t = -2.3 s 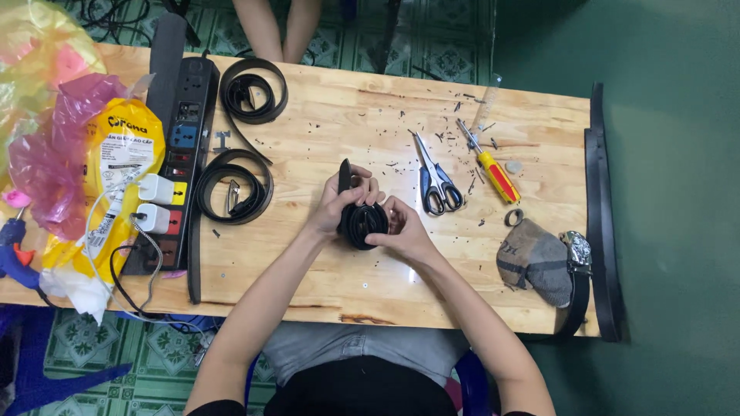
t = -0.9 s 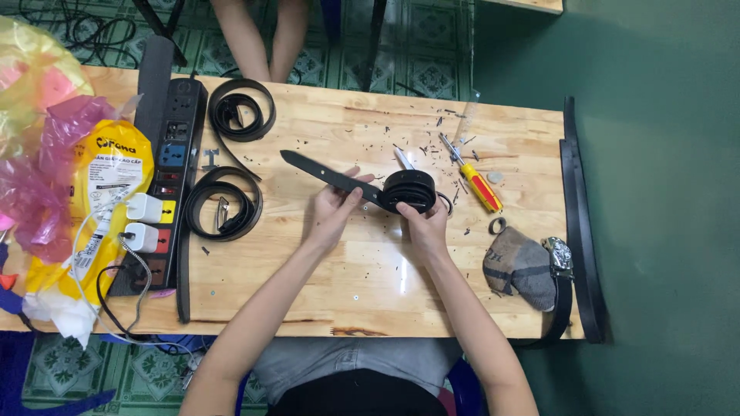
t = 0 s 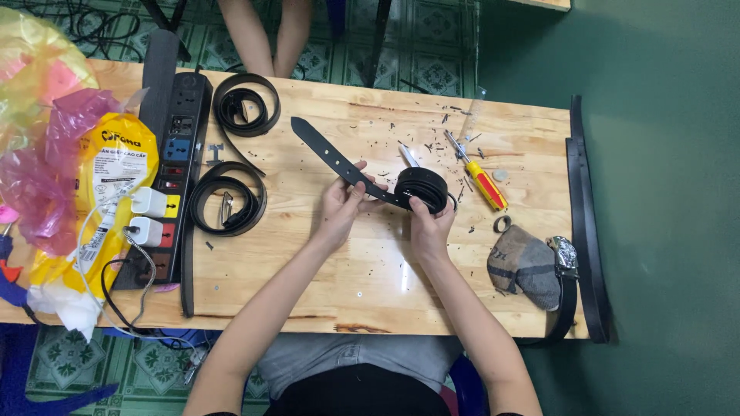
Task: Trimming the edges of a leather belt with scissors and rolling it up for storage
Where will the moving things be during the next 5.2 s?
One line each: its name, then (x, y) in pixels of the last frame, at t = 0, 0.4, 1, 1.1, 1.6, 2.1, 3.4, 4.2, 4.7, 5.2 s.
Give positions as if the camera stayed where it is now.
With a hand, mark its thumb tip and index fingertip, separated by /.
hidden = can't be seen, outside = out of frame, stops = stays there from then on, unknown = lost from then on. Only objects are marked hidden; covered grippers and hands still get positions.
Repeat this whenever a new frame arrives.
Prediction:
tightly coiled black leather belt: (419, 190) (420, 189) (388, 207) (385, 209) (392, 212) (393, 214) (399, 205) (393, 209) stops
left hand: (364, 181)/(365, 163) (356, 176)/(359, 161) (360, 184)/(346, 166) (367, 191)/(356, 179) (378, 203)/(381, 191) (380, 206)/(383, 197) (384, 207)/(389, 191) (382, 211)/(379, 193) stops
right hand: (409, 196)/(424, 186) (415, 194)/(427, 185) (378, 222)/(389, 197) (376, 224)/(385, 201) (375, 220)/(389, 197) (378, 225)/(395, 203) (392, 213)/(409, 180) (381, 221)/(400, 183) (380, 220)/(395, 183) (377, 220)/(394, 183)

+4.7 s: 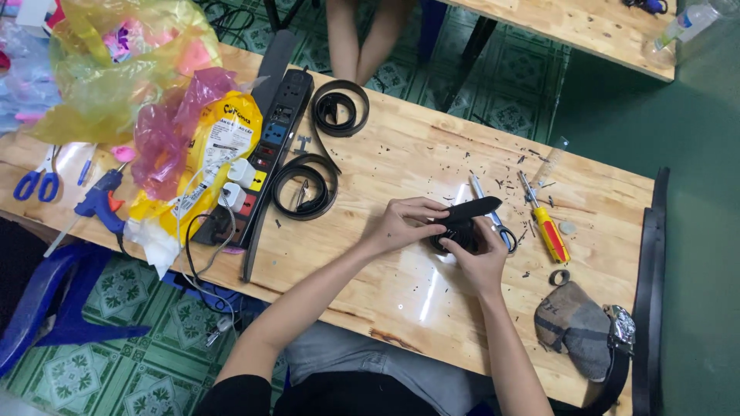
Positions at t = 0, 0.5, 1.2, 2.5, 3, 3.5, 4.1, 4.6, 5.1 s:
left hand: (445, 230)/(448, 213) (446, 232)/(447, 214) (447, 233)/(450, 220) (434, 210)/(431, 195) (438, 216)/(435, 199) (444, 230)/(443, 213) (446, 232)/(449, 212) (445, 235)/(453, 208) (445, 237)/(453, 207)
right hand: (441, 240)/(466, 208) (439, 239)/(465, 208) (437, 245)/(459, 217) (452, 232)/(460, 217) (450, 232)/(461, 213) (446, 237)/(459, 221) (451, 232)/(460, 220) (458, 231)/(464, 218) (463, 228)/(465, 217)

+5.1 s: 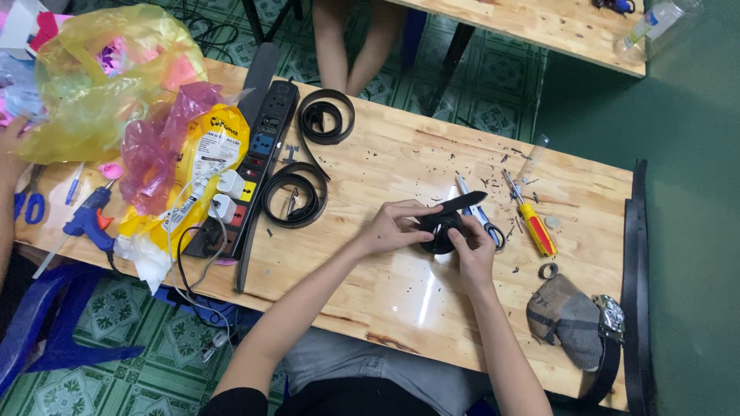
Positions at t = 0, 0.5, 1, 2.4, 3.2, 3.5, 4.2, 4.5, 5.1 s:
tightly coiled black leather belt: (439, 230) (440, 230) (441, 229) (437, 213) (439, 217) (438, 218) (444, 234) (439, 239) (431, 244)
left hand: (433, 237)/(438, 208) (433, 238)/(438, 207) (437, 238)/(442, 204) (431, 219)/(425, 184) (435, 224)/(432, 188) (432, 220)/(430, 188) (438, 222)/(441, 204) (434, 220)/(438, 211) (428, 214)/(431, 212)
right hand: (450, 228)/(451, 217) (451, 228)/(452, 217) (452, 228)/(454, 215) (432, 239)/(449, 211) (442, 232)/(468, 199) (417, 245)/(463, 202) (423, 249)/(458, 212) (419, 251)/(447, 214) (413, 256)/(436, 220)

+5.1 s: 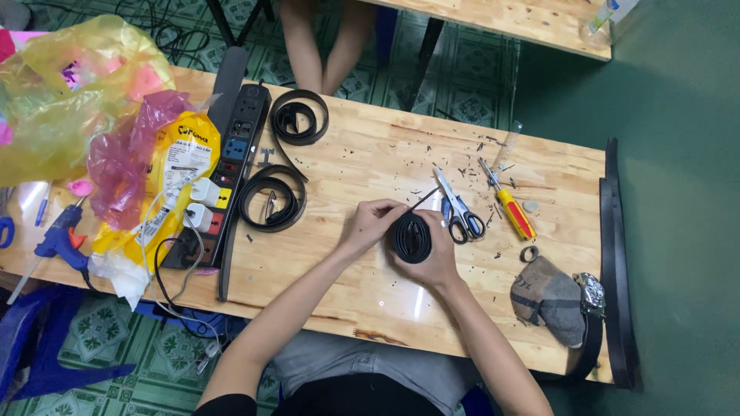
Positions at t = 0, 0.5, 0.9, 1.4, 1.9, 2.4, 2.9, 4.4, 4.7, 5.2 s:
tightly coiled black leather belt: (410, 237) (428, 219) (418, 220) (409, 214) (412, 218) (408, 221) (403, 228) (406, 227) (403, 224) (398, 231)
left hand: (406, 207)/(409, 205) (422, 240)/(420, 190) (417, 247)/(417, 194) (413, 237)/(407, 189) (412, 245)/(411, 187) (403, 216)/(408, 195) (404, 228)/(405, 209) (401, 203)/(414, 193) (404, 214)/(395, 179) (415, 224)/(416, 200)
right hand: (393, 250)/(413, 212) (412, 237)/(446, 200) (406, 241)/(431, 203) (406, 236)/(440, 193) (402, 240)/(427, 200) (409, 234)/(418, 215) (408, 236)/(414, 219) (399, 239)/(424, 217) (401, 237)/(419, 216) (400, 241)/(411, 229)

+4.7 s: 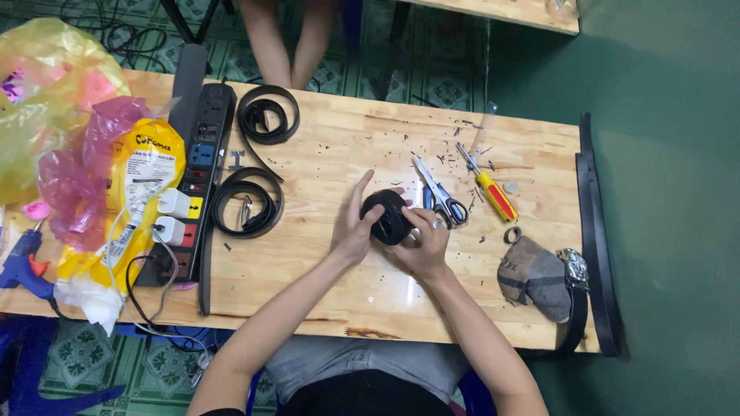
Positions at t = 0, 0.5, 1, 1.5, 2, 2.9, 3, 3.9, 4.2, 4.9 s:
tightly coiled black leather belt: (386, 216) (382, 223) (371, 210) (375, 214) (375, 213) (377, 216) stops
left hand: (387, 206)/(374, 170) (398, 215)/(397, 190) (388, 205)/(381, 177) (398, 216)/(390, 185) (397, 216)/(390, 186) (400, 219)/(391, 189) stops
right hand: (385, 230)/(401, 207) (385, 234)/(395, 221) (377, 239)/(389, 205) (397, 220)/(399, 219) (401, 216)/(399, 218) (400, 221)/(405, 225) stops

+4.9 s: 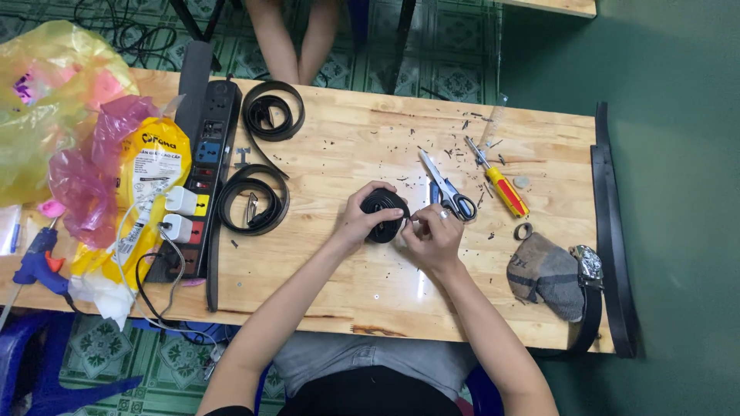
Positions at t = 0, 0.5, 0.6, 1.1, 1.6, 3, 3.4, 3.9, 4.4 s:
tightly coiled black leather belt: (384, 215) (385, 216) (386, 216) (385, 215) (386, 219) (379, 211) (381, 212) (381, 223) (389, 232)
left hand: (403, 214)/(395, 188) (406, 216)/(396, 189) (406, 216)/(396, 189) (405, 215)/(395, 187) (408, 224)/(400, 194) (403, 210)/(391, 183) (405, 215)/(394, 184) (398, 238)/(398, 177) (408, 244)/(407, 189)
right hand: (411, 219)/(415, 221) (414, 220)/(415, 222) (415, 219)/(416, 222) (412, 217)/(413, 219) (410, 222)/(415, 224) (405, 218)/(407, 221) (406, 216)/(405, 216) (398, 236)/(393, 206) (374, 256)/(391, 195)

